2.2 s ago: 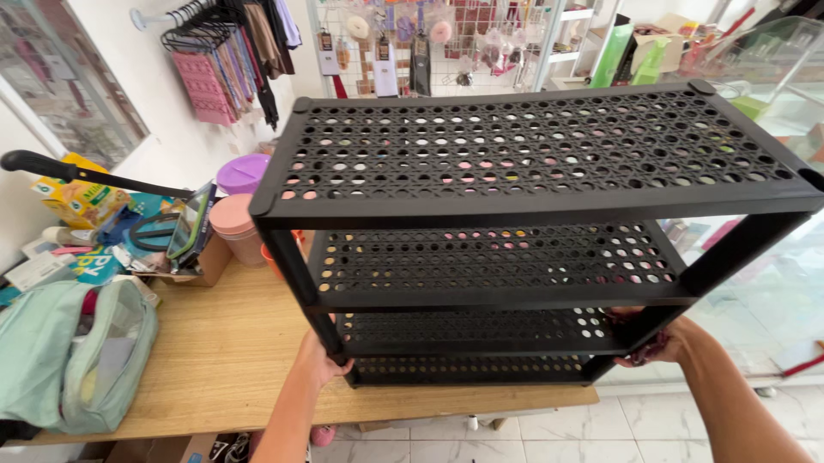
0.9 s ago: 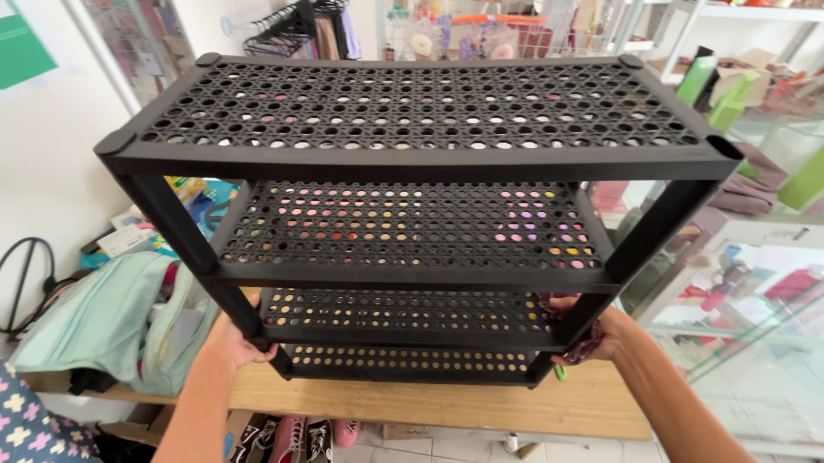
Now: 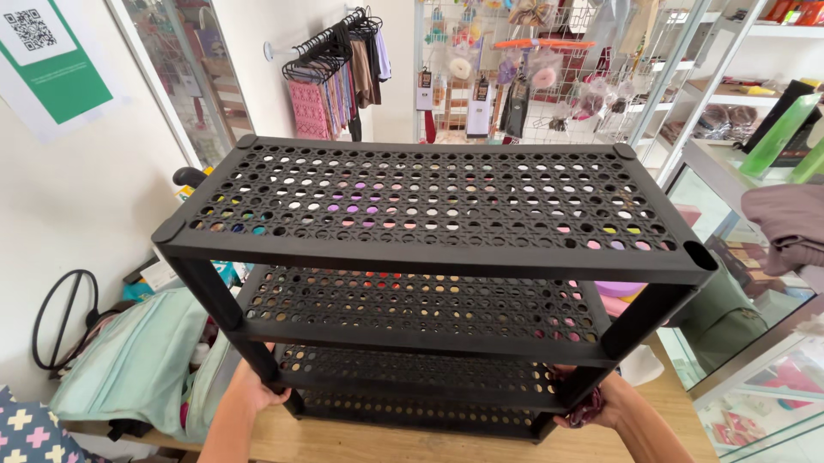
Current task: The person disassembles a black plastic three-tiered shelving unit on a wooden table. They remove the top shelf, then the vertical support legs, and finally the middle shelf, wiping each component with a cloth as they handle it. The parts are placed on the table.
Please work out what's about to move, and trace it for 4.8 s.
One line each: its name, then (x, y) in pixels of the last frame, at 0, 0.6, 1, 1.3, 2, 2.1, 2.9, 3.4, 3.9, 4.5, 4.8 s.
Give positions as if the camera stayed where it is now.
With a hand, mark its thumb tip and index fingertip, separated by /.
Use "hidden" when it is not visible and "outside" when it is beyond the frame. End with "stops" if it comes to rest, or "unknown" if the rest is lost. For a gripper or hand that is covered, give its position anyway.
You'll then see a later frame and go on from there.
maroon checked cloth: (582, 409) (645, 364) (695, 117) (555, 163) (457, 173) (429, 225) (591, 180) (591, 174) (235, 207) (227, 188) (240, 150)
left hand: (268, 337)/(273, 348) (196, 295)/(205, 301) (318, 150)/(293, 132) (395, 193)/(375, 161) (384, 198)/(369, 168) (381, 197)/(368, 169) (386, 199)/(374, 170) (294, 199)/(291, 179) (242, 166)/(257, 154) (232, 165)/(253, 140) (237, 165)/(255, 154)
right hand: (560, 362)/(557, 369) (635, 318)/(627, 345) (685, 134)/(714, 102) (552, 188)/(545, 132) (468, 201)/(437, 182) (451, 249)/(418, 221) (600, 200)/(580, 165) (582, 190)/(585, 148) (252, 234)/(249, 207) (240, 207)/(221, 179) (241, 173)/(239, 147)

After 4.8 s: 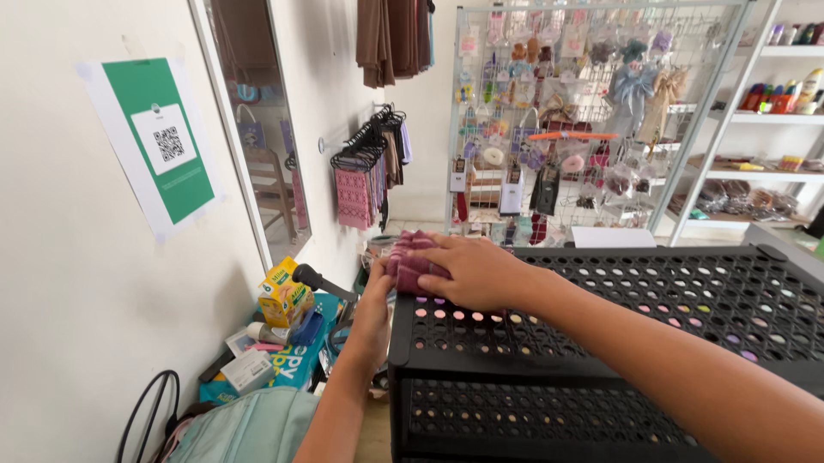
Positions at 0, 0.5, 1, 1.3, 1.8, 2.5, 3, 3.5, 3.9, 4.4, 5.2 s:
maroon checked cloth: (415, 264) (379, 326) (735, 282) (530, 257) (694, 247) (447, 313) (812, 300) (414, 317) outside (443, 272) (546, 277)
left hand: (397, 274)/(408, 262) (387, 255)/(410, 262) (403, 277)/(423, 260) (399, 269)/(417, 258) (404, 279)/(411, 251) (411, 270)/(415, 247) (407, 274)/(421, 252) (403, 270)/(413, 251) (412, 276)/(423, 250) (395, 280)/(374, 249) (399, 276)/(394, 236)
right hand: (423, 287)/(407, 259) (393, 351)/(366, 326) (709, 294)/(685, 277) (526, 281)/(511, 254) (688, 258)/(682, 236) (449, 343)/(440, 300) (808, 316)/(802, 280) (420, 356)/(418, 302) (813, 317)/(803, 284) (433, 289)/(438, 258) (543, 311)/(522, 281)

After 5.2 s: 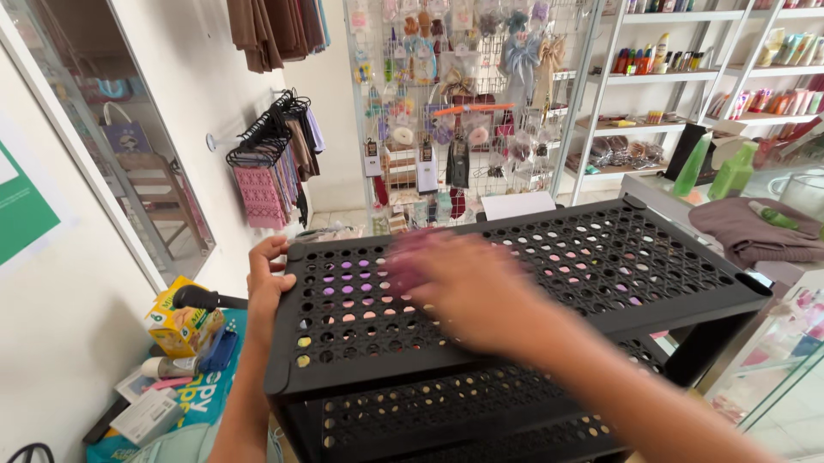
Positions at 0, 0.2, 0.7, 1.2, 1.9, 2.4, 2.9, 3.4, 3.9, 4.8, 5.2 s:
maroon checked cloth: (418, 264) (286, 339) (647, 245) (622, 219) (681, 281) (622, 216) (676, 245) (714, 285) (592, 212) (285, 308) (500, 326)
left hand: (291, 281)/(279, 239) (291, 282)/(277, 247) (283, 279)/(301, 256) (515, 328)/(498, 272) (617, 261)/(582, 228) (617, 261)/(582, 229) (618, 259)/(584, 227) (621, 261)/(585, 229) (615, 260)/(583, 227) (206, 296)/(248, 279) (227, 370)/(264, 335)
right hand: (417, 299)/(398, 272) (288, 373)/(283, 319) (646, 269)/(640, 236) (626, 236)/(602, 208) (721, 308)/(683, 276) (639, 230)/(620, 212) (709, 262)/(660, 234) (752, 308)/(705, 276) (611, 223)/(596, 206) (265, 356)/(256, 313) (534, 372)/(501, 327)

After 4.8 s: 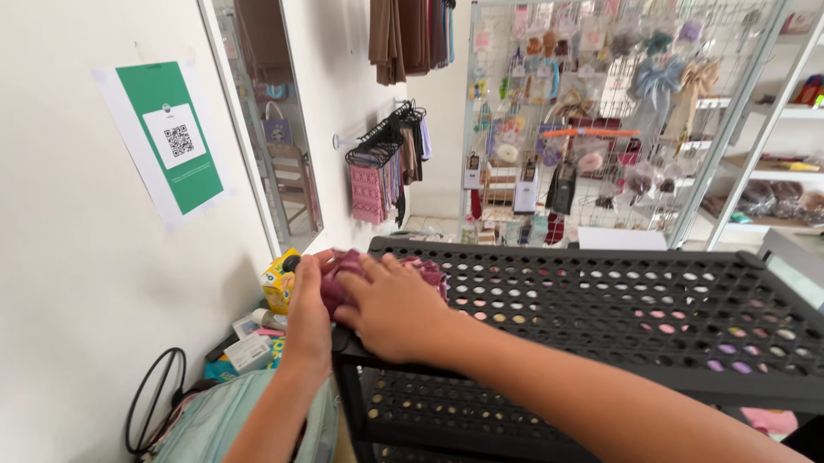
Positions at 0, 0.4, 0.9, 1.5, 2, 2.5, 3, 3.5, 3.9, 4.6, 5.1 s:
black plastic shelving unit: (560, 360) (560, 360) (531, 373) (501, 374) (479, 357) (501, 361) stops
maroon checked cloth: (360, 280) (554, 346) outside outside outside (817, 303) (763, 294) (772, 294) (764, 284) (749, 277) outside
left hand: (304, 260)/(336, 253) (310, 319)/(341, 301) (340, 431)/(359, 419) (319, 441)/(332, 446) (298, 420)/(316, 420) (275, 290)/(297, 304) (302, 360)/(291, 298) (301, 358)/(306, 337) (303, 361)/(308, 335) (256, 350)/(299, 339) (458, 235)/(430, 201)
right hand: (339, 316)/(338, 280) (573, 382)/(546, 333) (808, 421)/(791, 416) (674, 458)/outside (671, 420)/(658, 421) outside/(788, 262) (769, 268)/(732, 276) (791, 270)/(731, 284) (804, 259)/(741, 275) (793, 264)/(751, 270) outside

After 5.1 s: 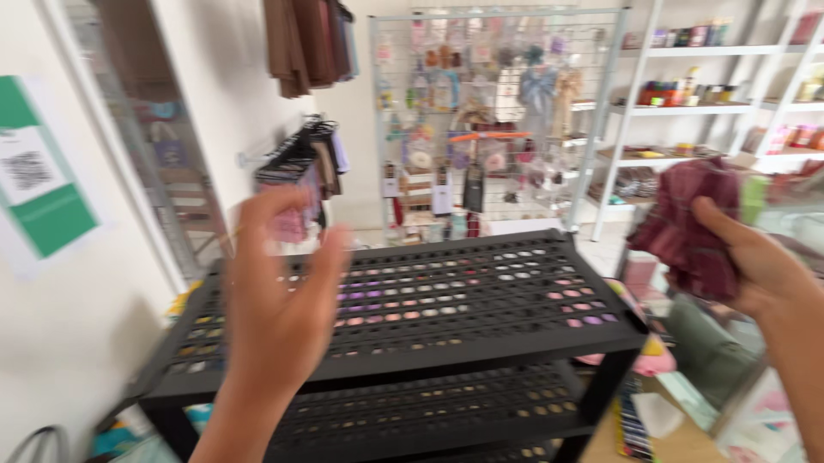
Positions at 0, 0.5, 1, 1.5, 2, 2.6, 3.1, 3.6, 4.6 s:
maroon checked cloth: (695, 229) (672, 352) (656, 425) (651, 438) (651, 438) (651, 438) (651, 438) (651, 438) hidden
small black corner cap: (558, 234) (558, 234) (558, 234) (558, 234) (558, 234) (549, 225) (562, 234) (618, 249) (792, 275)
left hand: (331, 242)/(302, 211) (631, 246)/(592, 226) (613, 270)/(580, 256) (557, 242)/(538, 233) (556, 244)/(545, 234) (559, 242)/(547, 235) (559, 241)/(547, 235) (634, 227)/(611, 221) (821, 251)/(795, 237)
right hand: (704, 206)/(677, 209) (626, 344)/(610, 328) (605, 388)/(608, 390) (615, 222)/(603, 212) (577, 238)/(562, 230) (559, 242)/(565, 236) (569, 227)/(565, 226) (637, 249)/(623, 239) (811, 270)/(805, 268)

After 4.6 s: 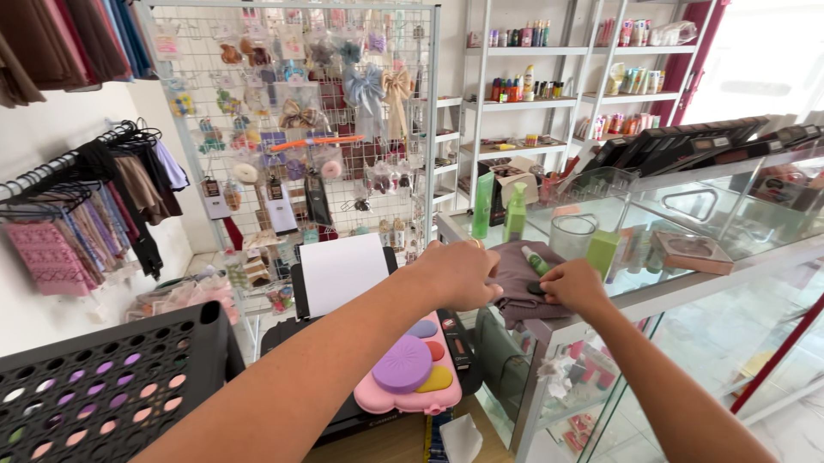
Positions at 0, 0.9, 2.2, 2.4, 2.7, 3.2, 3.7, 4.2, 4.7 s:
left hand: (497, 294)/(486, 275) (100, 313)/(98, 297) outside outside outside outside outside outside outside
right hand: (546, 285)/(543, 282) (178, 266)/(204, 263) outside outside outside outside outside outside outside

